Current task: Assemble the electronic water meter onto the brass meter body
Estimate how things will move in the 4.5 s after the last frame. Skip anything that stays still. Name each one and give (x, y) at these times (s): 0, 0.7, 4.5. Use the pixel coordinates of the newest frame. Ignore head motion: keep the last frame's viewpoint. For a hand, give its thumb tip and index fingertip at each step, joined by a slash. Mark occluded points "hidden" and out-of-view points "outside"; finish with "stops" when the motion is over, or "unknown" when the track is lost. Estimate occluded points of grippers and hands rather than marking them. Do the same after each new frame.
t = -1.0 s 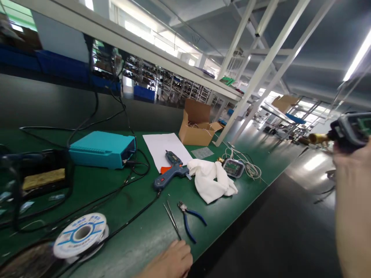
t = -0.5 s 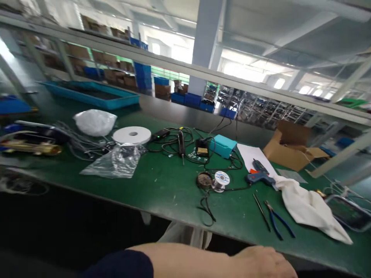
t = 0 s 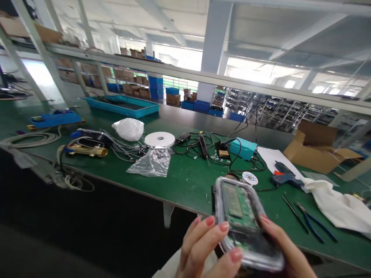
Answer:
water meter with clear cover, brass body and cable: hidden (187, 179) (206, 184)

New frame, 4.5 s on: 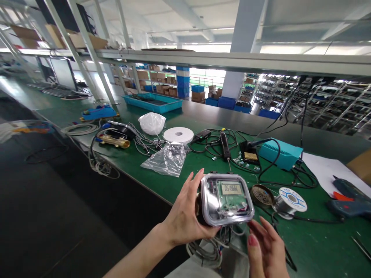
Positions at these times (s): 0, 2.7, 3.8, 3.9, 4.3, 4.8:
water meter with clear cover, brass body and cable: (225, 200) (217, 202) (218, 201) (218, 201) (217, 201) (215, 200)
left hand: (216, 223)/(202, 172) (180, 167)/(183, 166) (182, 168)/(180, 176) stops

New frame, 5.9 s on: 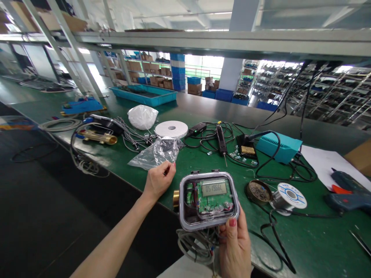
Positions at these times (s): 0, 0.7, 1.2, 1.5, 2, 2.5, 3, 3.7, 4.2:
water meter with clear cover, brass body and cable: (208, 201) (207, 198) (209, 189) (206, 187) (201, 182) (202, 178) (202, 176) (201, 171) (203, 177)
left hand: (174, 166)/(172, 174) (175, 166)/(171, 175) (176, 164)/(172, 174) (160, 173)/(161, 190) (175, 194)/(175, 181) (183, 181)/(183, 177) (183, 176)/(183, 175) (185, 164)/(195, 176) (191, 180)/(193, 177)
right hand: (229, 218)/(230, 200) (229, 214)/(225, 200) (228, 204)/(218, 203) unknown

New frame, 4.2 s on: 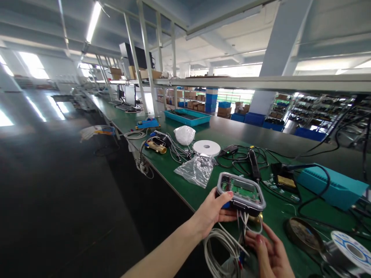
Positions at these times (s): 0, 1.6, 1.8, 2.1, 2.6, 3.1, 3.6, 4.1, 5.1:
water meter with clear cover, brass body and cable: (241, 195) (296, 248) (283, 242) (252, 219) (243, 214) (243, 206) (241, 201) (233, 202) (232, 203)
left hand: (232, 193)/(230, 193) outside/(270, 217) outside/(263, 210) (248, 239)/(233, 199) (237, 229)/(231, 202) (237, 217)/(233, 203) (233, 207)/(231, 201) (223, 206)/(223, 202) (222, 206)/(222, 204)

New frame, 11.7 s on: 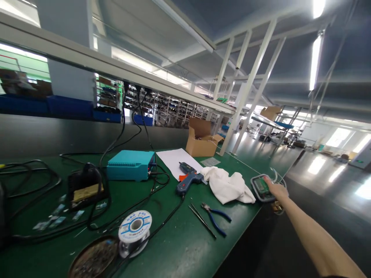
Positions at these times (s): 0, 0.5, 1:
water meter with clear cover, brass body and cable: (264, 189) (314, 219) hidden
right hand: (262, 180)/(268, 184) (325, 205)/(307, 201) unknown

